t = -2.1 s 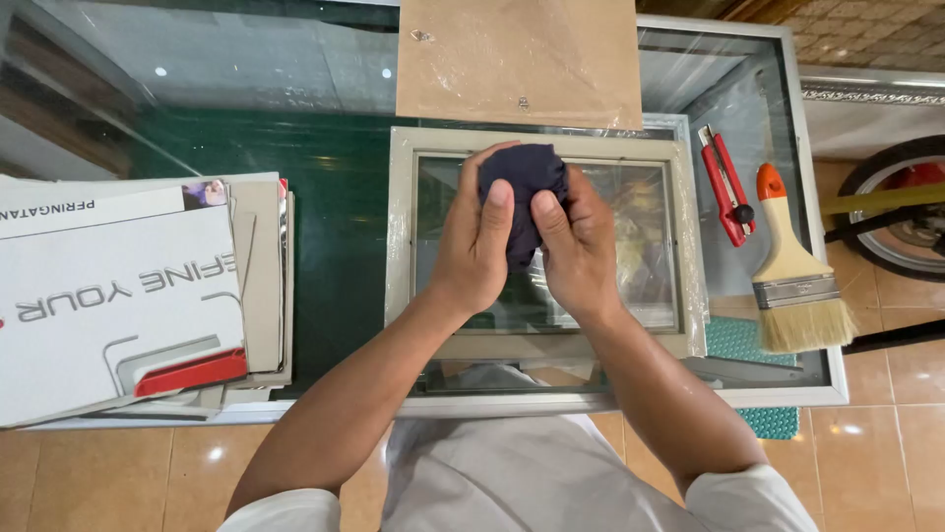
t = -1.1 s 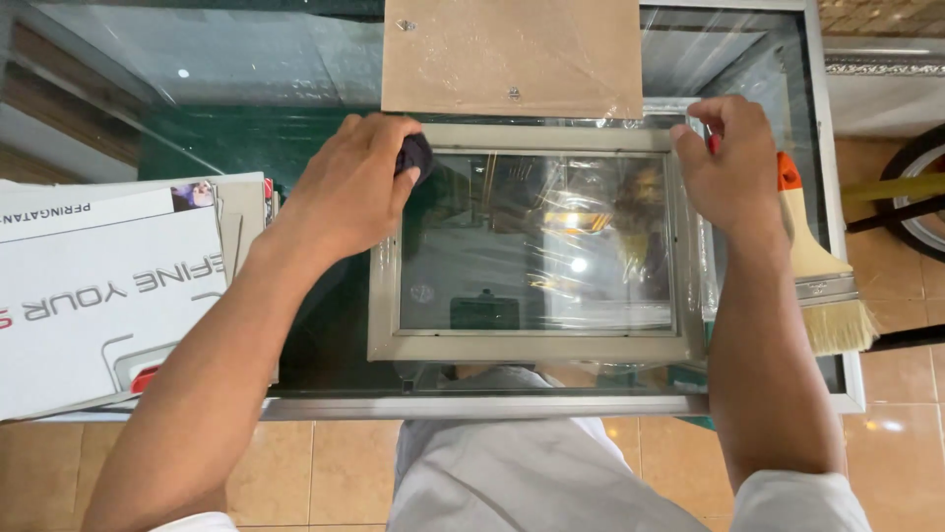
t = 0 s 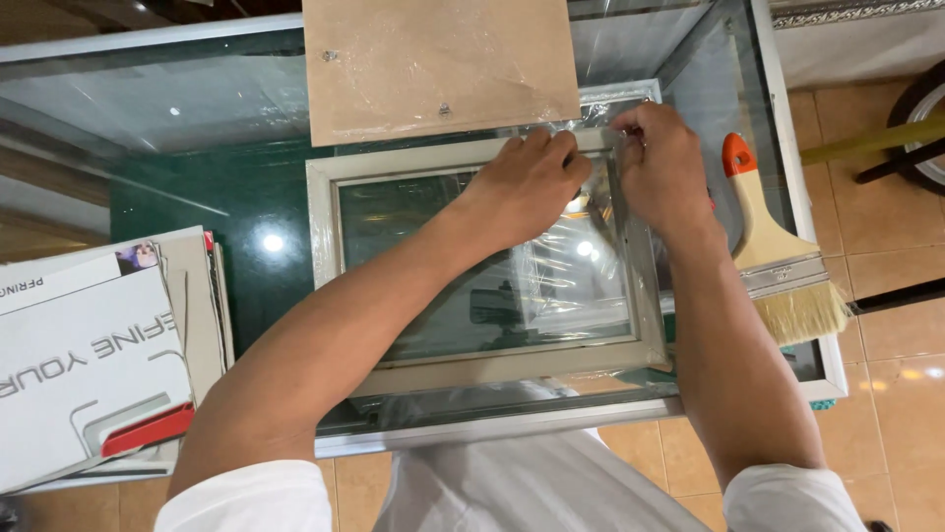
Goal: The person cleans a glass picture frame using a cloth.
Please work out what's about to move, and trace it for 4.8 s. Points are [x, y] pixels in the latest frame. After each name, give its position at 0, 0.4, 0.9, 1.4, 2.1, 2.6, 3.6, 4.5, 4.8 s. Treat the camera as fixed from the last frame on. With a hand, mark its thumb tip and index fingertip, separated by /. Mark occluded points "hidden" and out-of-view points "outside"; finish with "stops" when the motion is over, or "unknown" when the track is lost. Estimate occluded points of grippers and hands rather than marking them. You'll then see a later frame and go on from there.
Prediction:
dark navy cloth: [573, 189] [605, 170] [612, 189] [629, 324] [375, 350] [611, 305] [526, 247] [339, 207] [528, 182]
beige picture frame with glass: [484, 260] [480, 259] [485, 260] [484, 257] [487, 258] [483, 256] [434, 287] [481, 266] [479, 265]
left hand: [552, 184]/[568, 169] [587, 194]/[600, 150] [577, 195]/[594, 175] [611, 308]/[619, 307] [337, 355]/[382, 348] [590, 300]/[605, 295] [457, 199]/[477, 152] [325, 162]/[313, 172] [323, 156]/[310, 168]
right hand: [638, 138]/[622, 124] [634, 152]/[626, 123] [626, 157]/[623, 121] [621, 157]/[625, 119] [622, 155]/[617, 123] [614, 155]/[618, 121] [498, 275]/[497, 222] [345, 230]/[358, 191] [524, 200]/[550, 165]

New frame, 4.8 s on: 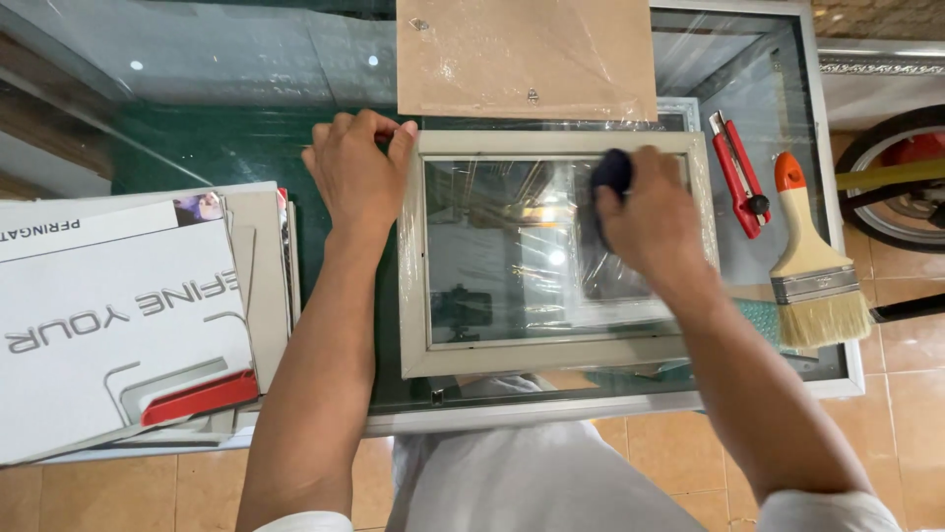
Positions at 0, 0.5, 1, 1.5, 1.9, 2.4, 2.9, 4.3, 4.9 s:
dark navy cloth: [611, 176] [434, 183] [459, 312] [556, 181] [674, 178] [654, 308] [518, 273] [485, 165] [637, 166]
left hand: [411, 127]/[392, 138] [412, 127]/[393, 136] [411, 126]/[397, 128] [434, 143]/[403, 130] stops
right hand: [606, 192]/[636, 162] [452, 197]/[437, 157] [484, 334]/[450, 294] [567, 197]/[569, 158] [669, 191]/[681, 158] [665, 321]/[638, 288] [512, 284]/[515, 234] [484, 190]/[502, 156] [623, 184]/[659, 159]

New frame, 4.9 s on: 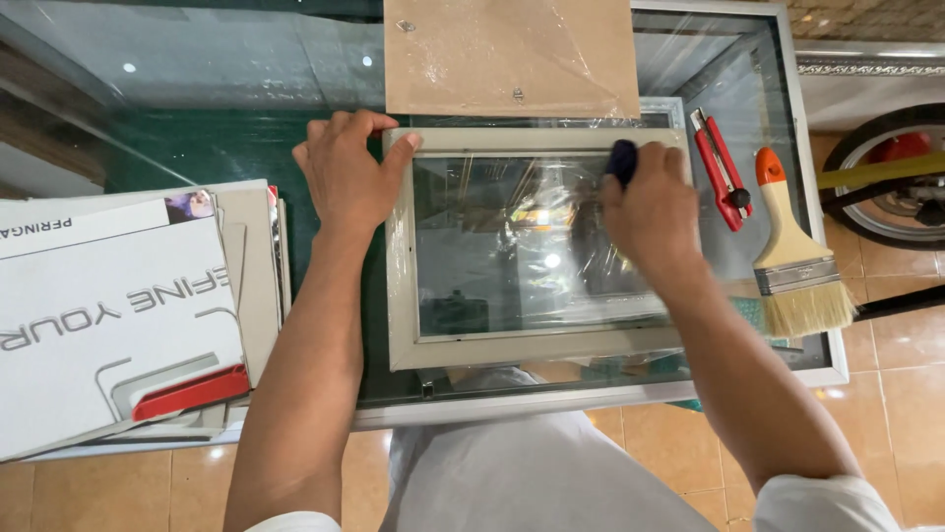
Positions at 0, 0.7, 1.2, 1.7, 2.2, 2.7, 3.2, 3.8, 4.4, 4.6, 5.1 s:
dark navy cloth: [622, 163] [457, 333] [526, 172] [656, 261] [470, 296] [523, 237] [511, 285] [422, 163] [529, 159] [606, 162] [673, 181]
beige picture frame with glass: [545, 244] [549, 244] [547, 244] [546, 243] [549, 242] [556, 257] [556, 257] [538, 241] [531, 250] [532, 247] [525, 250]
left hand: [416, 139]/[392, 131] [401, 130]/[390, 132] [423, 146]/[393, 132] [422, 144]/[391, 131] [422, 144]/[388, 127] [482, 195]/[548, 172] [467, 283]/[501, 260] [437, 162]/[400, 159] [540, 169]/[508, 172] [612, 172]/[582, 169] [671, 202]/[661, 175]
right hand: [609, 181]/[644, 156] [489, 330]/[443, 312] [534, 186]/[526, 162] [664, 275]/[648, 253] [501, 308]/[492, 280] [533, 238]/[542, 207] [553, 247]/[607, 167] [670, 147]/[684, 129] [690, 147]/[683, 133] [692, 142]/[688, 133] [674, 162]/[678, 133]

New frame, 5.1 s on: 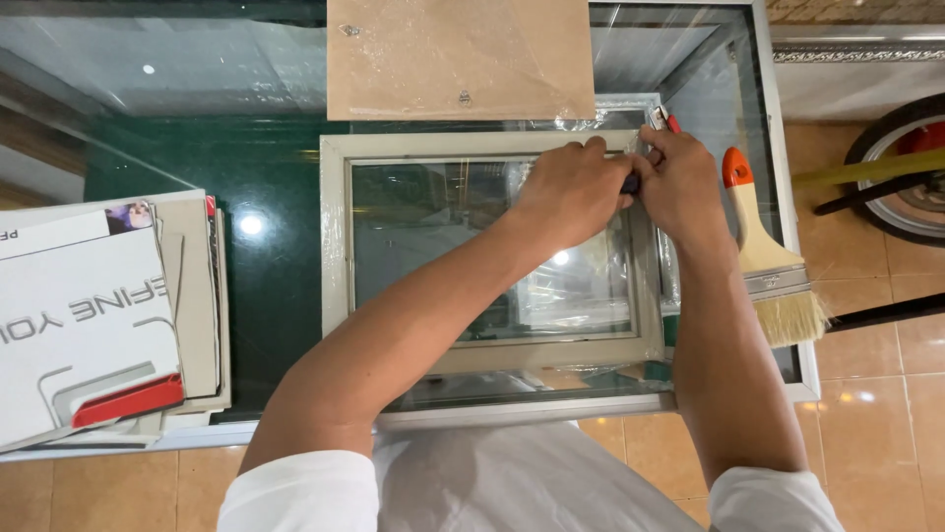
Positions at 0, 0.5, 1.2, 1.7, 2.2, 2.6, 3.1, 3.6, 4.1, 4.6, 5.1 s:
dark navy cloth: [629, 182] [633, 307] [396, 337] [530, 246] [619, 152] [489, 176] [506, 178] [374, 185] [387, 313] [555, 176] [428, 200]
beige picture frame with glass: [490, 251] [498, 248] [498, 248] [471, 260] [490, 244] [491, 242] [495, 248] stops
left hand: [627, 204]/[619, 175] [619, 297]/[617, 300] [352, 344]/[407, 336] [517, 267]/[498, 217] [344, 132]/[330, 108] [347, 128]/[345, 128] [352, 132]/[349, 128] [349, 131]/[349, 126] [350, 129]/[351, 129] [352, 129]/[353, 128] [365, 140]/[352, 131]
right hand: [641, 160]/[646, 130] [632, 159]/[647, 128] [634, 160]/[649, 128] [550, 282]/[547, 198] [602, 168]/[641, 128] [482, 192]/[511, 152] [501, 198]/[536, 166] [387, 208]/[387, 153] [401, 334]/[388, 287] [541, 208]/[570, 167] [428, 229]/[444, 199]

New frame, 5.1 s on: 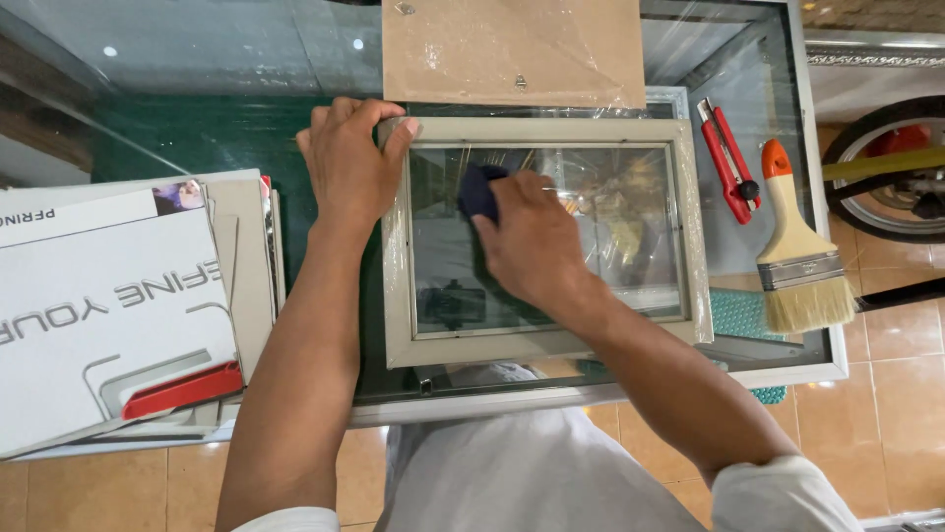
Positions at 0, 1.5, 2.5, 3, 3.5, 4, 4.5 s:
dark navy cloth: [480, 192] [413, 154] [439, 154] [666, 166] [667, 251] [685, 210] [473, 175]
right hand: [479, 221]/[497, 191] [421, 192]/[412, 165] [451, 192]/[437, 165] [667, 171]/[664, 153] [666, 271]/[658, 241] [670, 212]/[696, 172] [467, 209]/[473, 177]

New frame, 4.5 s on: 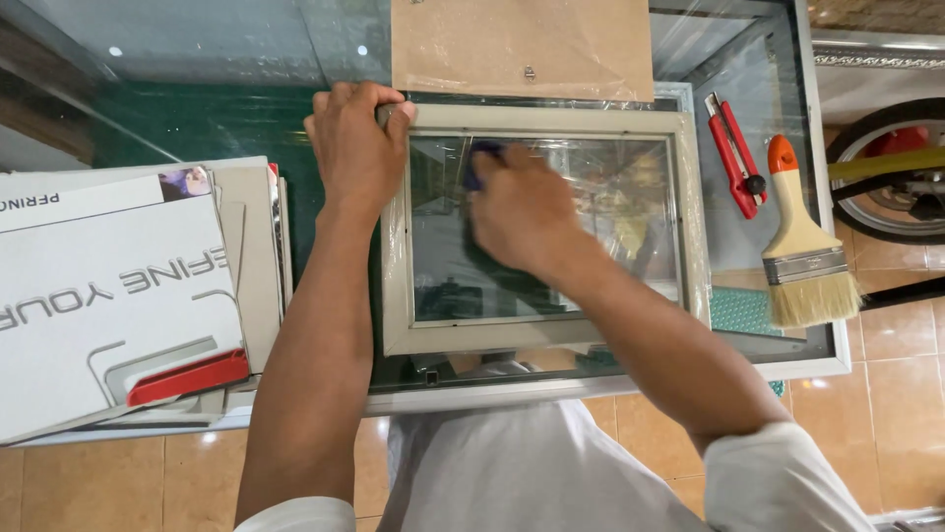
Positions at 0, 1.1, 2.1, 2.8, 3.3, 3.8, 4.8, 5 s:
dark navy cloth: [483, 163] [664, 228] [431, 155] [619, 155] [425, 165] [440, 167] [667, 256] [706, 259]
right hand: [476, 196]/[483, 164] [653, 242]/[665, 210] [436, 193]/[451, 163] [602, 181]/[624, 156] [450, 192]/[422, 164] [451, 211]/[424, 183] [686, 273]/[667, 252] [678, 274]/[662, 247]

